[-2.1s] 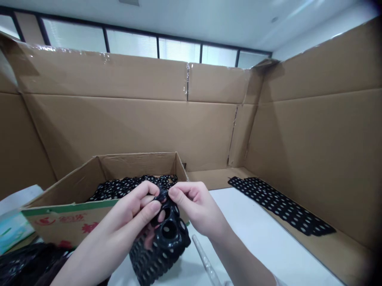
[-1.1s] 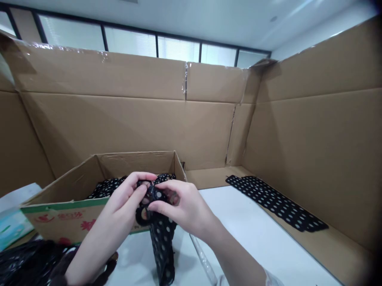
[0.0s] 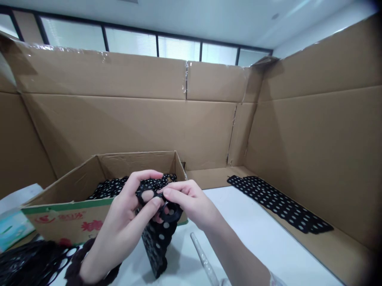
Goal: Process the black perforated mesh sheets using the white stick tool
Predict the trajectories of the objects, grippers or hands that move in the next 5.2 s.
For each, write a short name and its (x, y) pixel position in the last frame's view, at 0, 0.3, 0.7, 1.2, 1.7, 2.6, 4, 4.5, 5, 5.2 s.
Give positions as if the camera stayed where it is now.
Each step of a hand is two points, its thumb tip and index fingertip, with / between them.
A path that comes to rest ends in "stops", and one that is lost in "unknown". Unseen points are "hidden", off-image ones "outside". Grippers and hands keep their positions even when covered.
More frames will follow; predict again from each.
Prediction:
black perforated mesh sheet: (159, 226) (162, 228) (169, 222) (159, 223) (161, 226) (163, 219) (191, 249) (190, 250) (189, 251) (192, 262)
left hand: (166, 193)/(159, 176) (164, 193)/(163, 176) (148, 200)/(149, 177) (151, 199)/(159, 186) (156, 198)/(158, 188) (160, 196)/(164, 186) (180, 245)/(183, 241) unknown
right hand: (163, 190)/(161, 209) (166, 197)/(154, 190) (168, 193)/(159, 185) (161, 190)/(173, 177) (155, 199)/(168, 198) (160, 198)/(174, 190) (183, 233)/(183, 236) unknown

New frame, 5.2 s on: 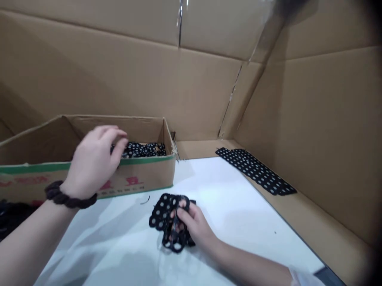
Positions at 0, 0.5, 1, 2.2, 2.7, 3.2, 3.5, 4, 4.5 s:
black perforated mesh sheet: (171, 219) (173, 227) (170, 224) (169, 227) (168, 223) (167, 228) (167, 231) (164, 232) (154, 221)
left hand: (128, 145)/(127, 143) (171, 221)/(174, 210) (170, 218)/(172, 216) (151, 205)/(154, 190) (166, 228)/(168, 216) (167, 230)/(171, 221) (168, 226)/(171, 229) (144, 202)/(149, 199) (101, 171)/(107, 153)
right hand: (175, 206)/(178, 213) (173, 214)/(170, 218) (171, 219)/(171, 226) (170, 228)/(170, 230) (167, 222)/(168, 223) (167, 224)/(168, 230) (168, 223)/(170, 229) (170, 218)/(172, 224) (165, 225)/(172, 230)

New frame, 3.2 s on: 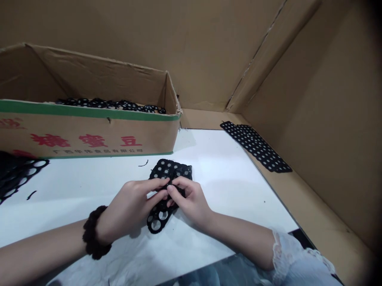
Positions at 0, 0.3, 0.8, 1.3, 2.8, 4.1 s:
black perforated mesh sheet: (167, 189) (167, 192) (163, 192) (154, 181) (166, 186) (167, 186)
left hand: (167, 191)/(171, 184) (169, 187)/(171, 190) (143, 162)/(148, 160) (85, 118)/(91, 96) (162, 195)/(165, 182) (142, 170)/(143, 152)
right hand: (168, 185)/(168, 191) (168, 185)/(169, 190) (171, 180)/(172, 186) (165, 186)/(172, 191) (161, 192)/(165, 187) (169, 182)/(168, 186)

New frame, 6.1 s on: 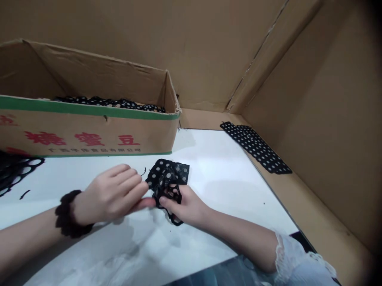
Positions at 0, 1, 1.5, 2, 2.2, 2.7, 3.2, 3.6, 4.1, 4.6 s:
black perforated mesh sheet: (168, 184) (169, 180) (169, 183) (167, 195) (166, 203) (184, 183) (134, 204) (137, 210) (141, 209) (144, 211)
white stick tool: hidden hidden hidden (187, 185) (187, 185) (187, 185) (187, 185) (176, 169) (200, 163) (214, 160)
left hand: (149, 196)/(136, 190) (159, 205)/(151, 209) (111, 147)/(118, 154) (135, 168)/(152, 152) (156, 192)/(168, 169) (157, 182)/(165, 167) unknown
right hand: (158, 202)/(166, 203) (155, 209)/(167, 203) (164, 190)/(166, 197) (161, 222)/(159, 226) (164, 237)/(162, 247) (203, 190)/(195, 189) (194, 211)/(193, 212) (175, 198)/(176, 189) (194, 160)/(194, 163) (171, 187)/(182, 192)

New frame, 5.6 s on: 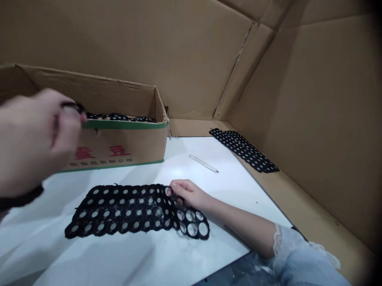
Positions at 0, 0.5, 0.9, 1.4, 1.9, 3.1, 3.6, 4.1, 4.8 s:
black perforated mesh sheet: (136, 210) (151, 216) (146, 213) (135, 212) (147, 216) (137, 204) (139, 206) (156, 204) (140, 196)
right hand: (171, 181)/(170, 195) (172, 199)/(177, 201) (168, 207)/(171, 207) (169, 206)/(169, 209) (170, 201)/(172, 211) (164, 215)/(169, 208) (172, 204)/(170, 203) (167, 198)/(169, 206) (165, 219)/(166, 205)

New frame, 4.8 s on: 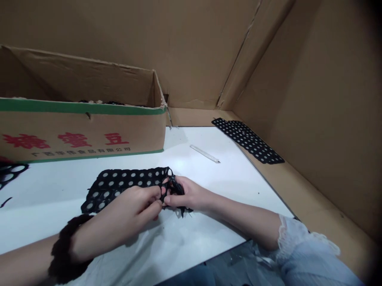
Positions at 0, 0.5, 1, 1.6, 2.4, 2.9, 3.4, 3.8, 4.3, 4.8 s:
black perforated mesh sheet: (137, 184) (141, 191) (138, 190) (146, 195) (146, 196) (146, 192) (149, 193) (141, 188) (151, 189) (143, 188)
right hand: (162, 207)/(164, 193) (168, 181)/(175, 187) (171, 177)/(174, 176) (170, 190)/(168, 186) (169, 193)/(165, 187) (174, 188)/(175, 182) (174, 183)/(174, 184) (171, 185)/(171, 192) (174, 180)/(170, 181) (170, 176)/(173, 189)

